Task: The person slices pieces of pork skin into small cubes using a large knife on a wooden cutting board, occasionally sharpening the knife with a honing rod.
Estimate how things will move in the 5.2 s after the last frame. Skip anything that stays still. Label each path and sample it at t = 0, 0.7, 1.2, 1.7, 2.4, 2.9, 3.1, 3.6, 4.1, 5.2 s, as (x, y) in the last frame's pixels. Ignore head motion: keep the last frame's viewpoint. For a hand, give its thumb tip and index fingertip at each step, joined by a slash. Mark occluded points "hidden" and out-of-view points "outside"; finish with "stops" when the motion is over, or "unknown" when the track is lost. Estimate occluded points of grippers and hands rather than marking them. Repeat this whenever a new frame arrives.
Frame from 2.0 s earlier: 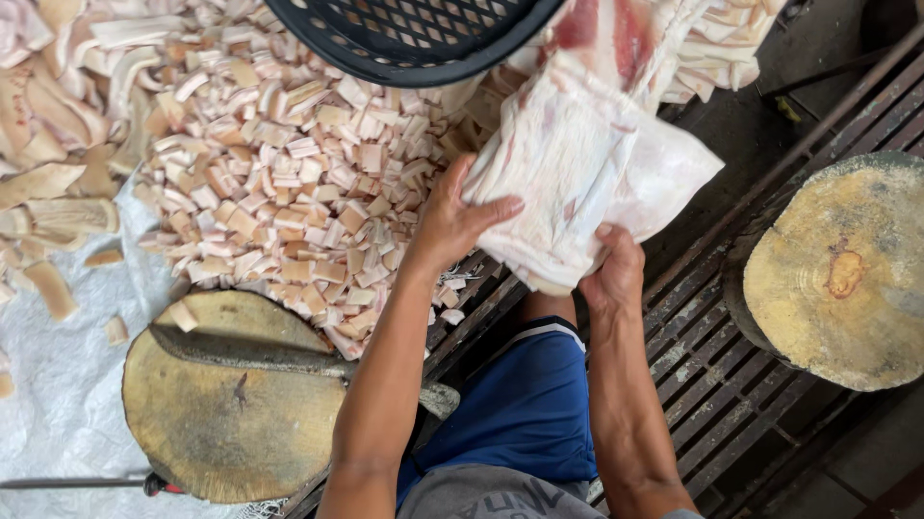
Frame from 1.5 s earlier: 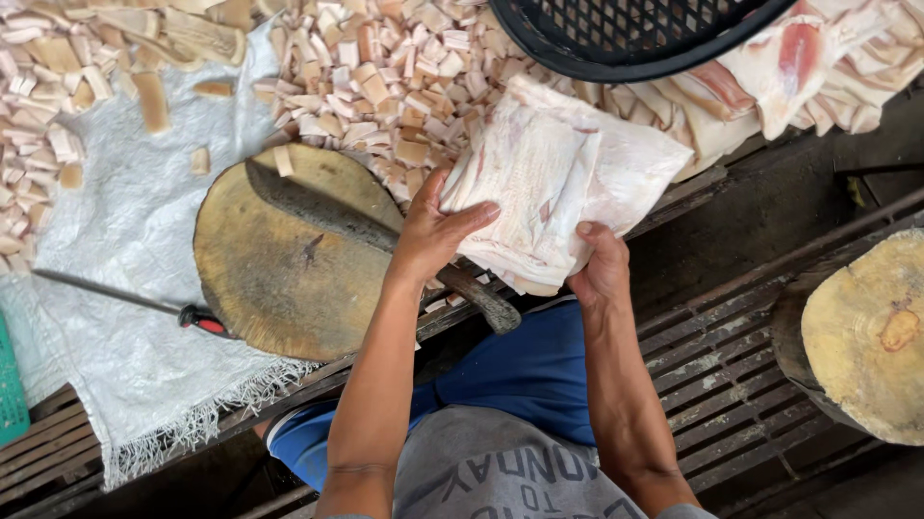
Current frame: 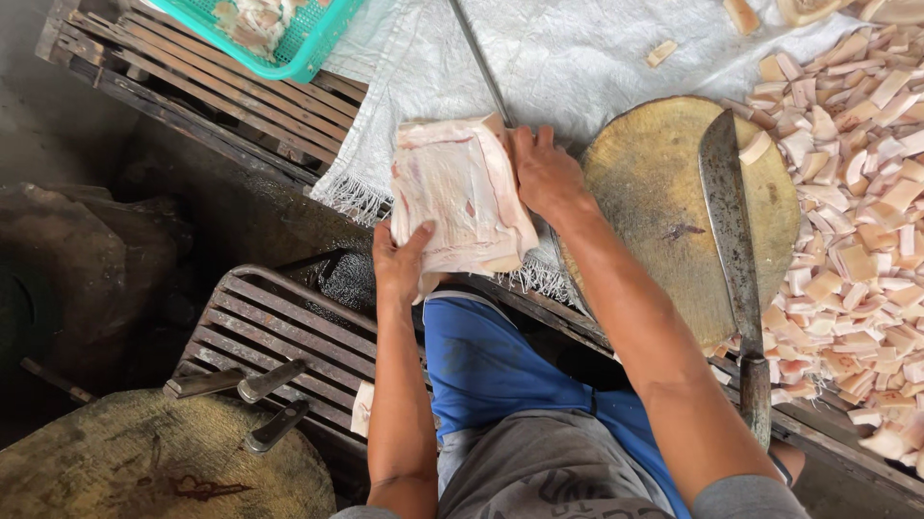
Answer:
stack of pork skin sheets: (459, 198) (461, 188) (500, 167) stops
pork skin sheet with pink underside: (450, 195) (449, 194) (487, 188) stops
honing rod with red and black handle: (484, 72) (517, 114) (602, 175) (631, 209) (670, 265) (709, 310) (649, 319) (687, 353) (771, 304) (770, 266)
large knife with wooden handle: (738, 252) (738, 252) (738, 252) (748, 232) (820, 286) (565, 269) (836, 303) outside (689, 392) (671, 337)
left hand: (429, 221)/(412, 217) (453, 218)/(405, 189) (605, 280)/(605, 280) (620, 322)/(607, 333) (661, 444)/(660, 434) (672, 444)/(653, 455) (639, 448)/(621, 459) (663, 478)/(647, 479) (753, 453)/(721, 453) (738, 432)/(715, 439)
right hand: (522, 165)/(523, 131) (520, 180)/(524, 164) (585, 293)/(612, 268) (765, 387)/(800, 377) (729, 453)/(764, 450) (739, 431)/(762, 427) (843, 463)/(867, 465) (869, 488)/(879, 488) (725, 473)/(738, 474) (731, 443)/(742, 435)

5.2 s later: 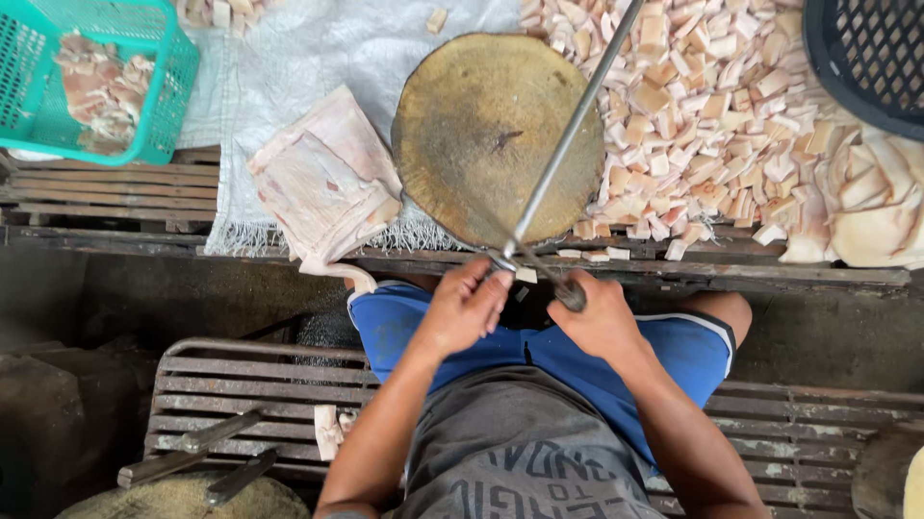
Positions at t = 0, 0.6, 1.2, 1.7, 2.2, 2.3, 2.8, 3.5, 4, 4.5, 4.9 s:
honing rod with red and black handle: (556, 159) (652, 214) (500, 228) (656, 201) (514, 239) (492, 237) (597, 227) (515, 253) (600, 188) (497, 246) (609, 266)
large knife with wooden handle: (527, 257) (798, 162) (551, 204) (703, 129) (562, 221) (693, 164) (509, 251) (534, 208) (555, 171) (666, 170) (789, 167)
left hand: (503, 273)/(499, 291) (519, 322)/(518, 320) (447, 328)/(446, 344) (527, 308)/(519, 320) (464, 327)/(461, 342) (444, 331)/(446, 341) (524, 319)/(522, 330) (462, 342)/(461, 356) (510, 297)/(504, 306) (449, 337)/(451, 347) (526, 314)/(526, 313)
right hand: (564, 307)/(572, 297) (663, 289)/(661, 280) (635, 281)/(652, 263) (601, 296)/(604, 287) (623, 273)/(635, 262) (668, 274)/(674, 270) (581, 312)/(589, 303) (645, 284)/(656, 278) (571, 329)/(578, 323) (660, 265)/(673, 250) (651, 286)/(654, 274)

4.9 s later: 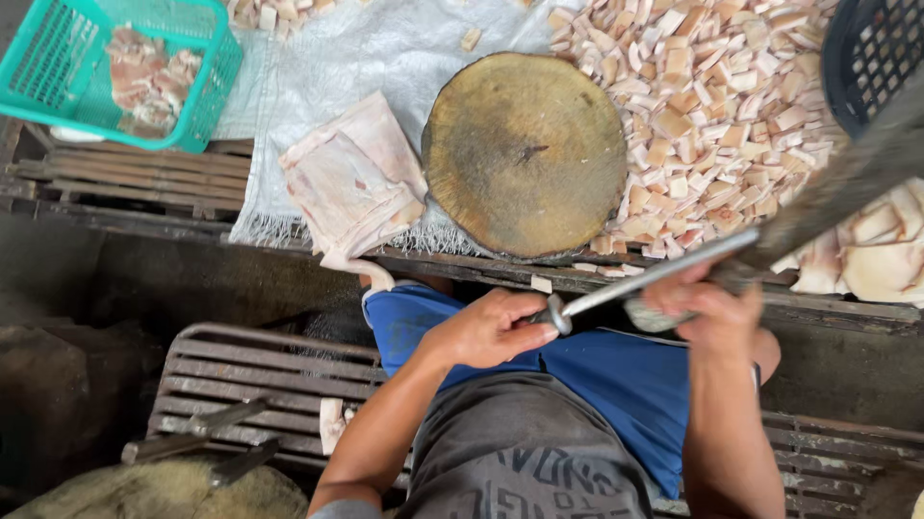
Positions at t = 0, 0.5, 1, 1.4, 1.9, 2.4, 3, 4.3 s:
honing rod with red and black handle: (635, 283) (586, 206) (711, 221) (574, 204) (628, 235) (564, 196) (635, 206) (340, 166)
large knife with wooden handle: (830, 195) (434, 256) (862, 210) (420, 231) (856, 218) (423, 210) (779, 175) (439, 161)
left hand: (546, 325)/(546, 323) (503, 311)/(501, 323) (548, 318)/(550, 320) (504, 302)/(502, 316) (512, 332)/(519, 333) (492, 296)/(488, 311) (511, 304)/(517, 306) (328, 246)/(332, 257)
right hand: (675, 306)/(680, 293) (586, 301)/(597, 284) (710, 285)/(711, 274) (558, 325)/(564, 310) (730, 281)/(735, 274) (557, 313)/(565, 299) (669, 273)/(671, 263) (466, 315)/(464, 302)

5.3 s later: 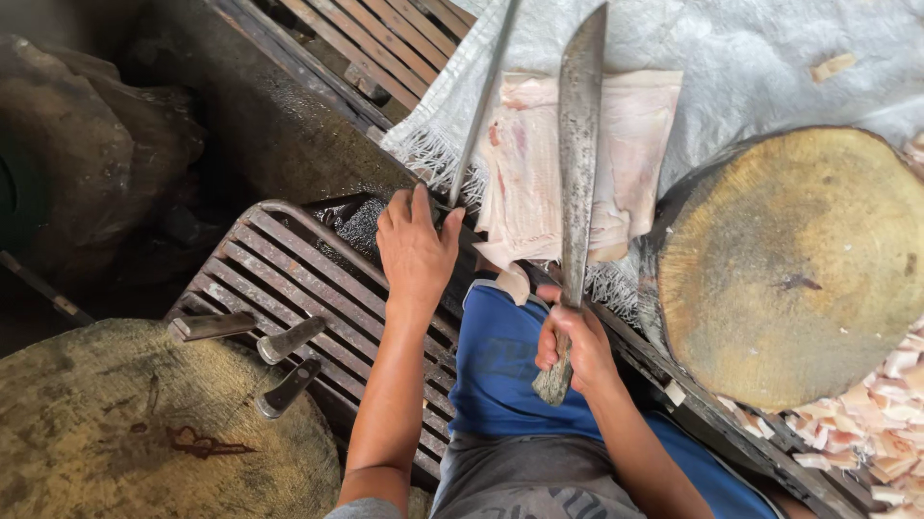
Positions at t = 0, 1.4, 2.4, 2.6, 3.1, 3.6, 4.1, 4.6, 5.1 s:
pork skin sheet with pink underside: (541, 180) (922, 309) (802, 327) (804, 332) (813, 335) (852, 308) (897, 276) (869, 256) (815, 270)
honing rod with red and black handle: (474, 130) (455, 150) stops
large knife with wooden handle: (577, 187) outside (923, 454) (913, 440) (905, 433) outside outside (906, 455) (906, 462)
left hand: (467, 213)/(430, 190) (923, 326)/outside (801, 314)/(797, 244) (772, 318)/(744, 249) (754, 288)/(731, 257) unknown
right hand: (558, 311)/(547, 294) (782, 497)/(796, 486) (811, 517)/(808, 515) (809, 511)/(799, 513) (805, 510)/(794, 512) outside outside outside outside

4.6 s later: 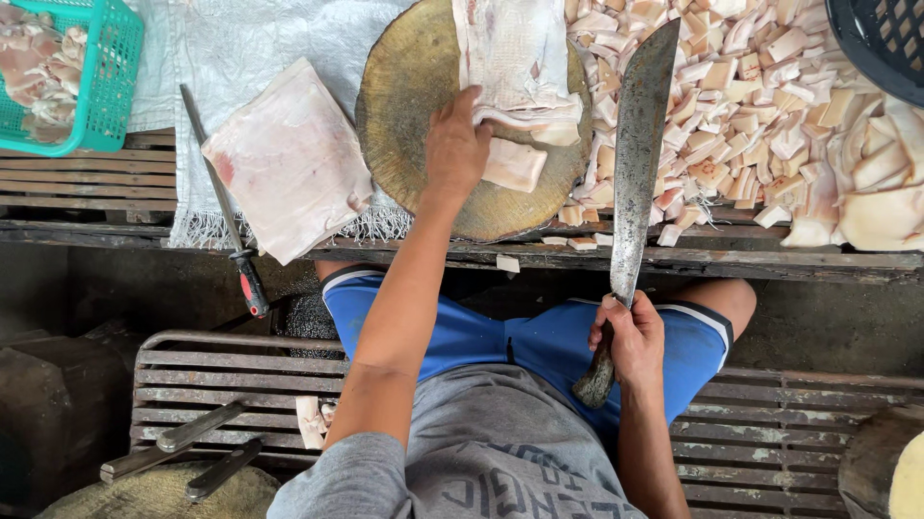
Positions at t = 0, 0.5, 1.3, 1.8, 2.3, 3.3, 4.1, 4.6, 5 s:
pork skin sheet with pink underside: (513, 65) (487, 103) (464, 106) (457, 111) (453, 116) (447, 116) (457, 124) (596, 10) (488, 150)
large knife with wooden handle: (635, 187) (639, 194) (583, 184) (526, 207) (534, 218) (540, 201) (605, 184) (708, 172) (632, 196)
left hand: (488, 132)/(471, 90) (434, 161)/(421, 120) (451, 183)/(467, 174) (439, 208)/(451, 187) (439, 208)/(447, 194) (437, 202)/(437, 184) (451, 142)/(435, 132) (516, 38)/(521, 25) (446, 131)/(429, 121)
right hand: (610, 298)/(609, 307) (629, 304)/(617, 313) (632, 289)/(636, 275) (626, 293)/(603, 258) (664, 296)/(626, 259) (658, 265)/(623, 237) (643, 309)/(656, 269) (697, 312)/(726, 274) (652, 317)/(673, 277)

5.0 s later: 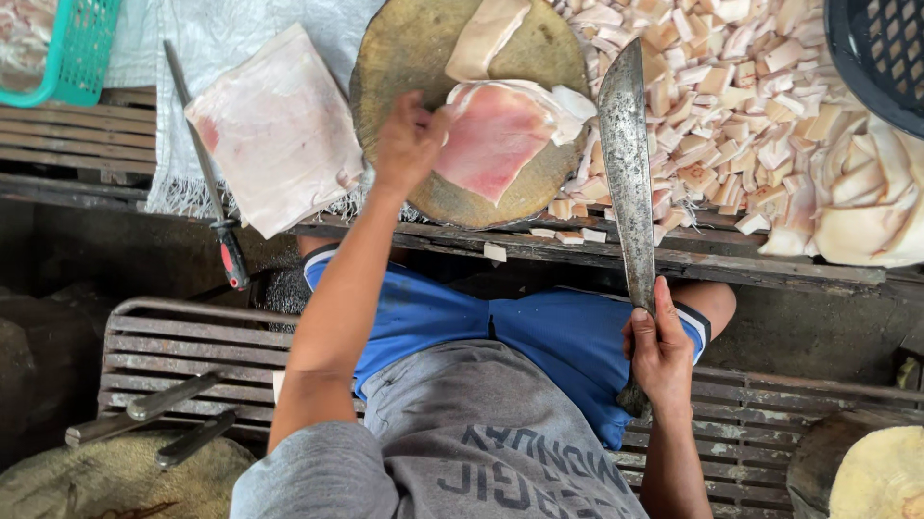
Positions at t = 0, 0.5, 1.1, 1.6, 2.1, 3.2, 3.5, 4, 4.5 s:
pork skin sheet with pink underside: (494, 138) (465, 166) (447, 178) (441, 182) (483, 176) (425, 199) (428, 208) (410, 212) (417, 215)
large knife with wooden handle: (631, 195) (594, 184) (489, 149) (458, 131) (481, 142) (527, 187) (612, 163) (570, 177) (533, 208)
left hand: (454, 115)/(436, 104) (449, 148)/(435, 129) (432, 158)/(428, 155) (429, 161)/(425, 151) (482, 202)/(494, 181) (395, 194)/(393, 188) (397, 198)/(395, 194) (387, 203)/(388, 195) (422, 203)/(422, 192)
right hand: (641, 313)/(663, 276) (628, 302)/(643, 263) (567, 241)/(554, 204) (537, 207)/(519, 168) (556, 233)/(544, 197) (606, 293)/(599, 260) (612, 299)/(626, 266) (597, 311)/(609, 274) (564, 295)/(564, 274)

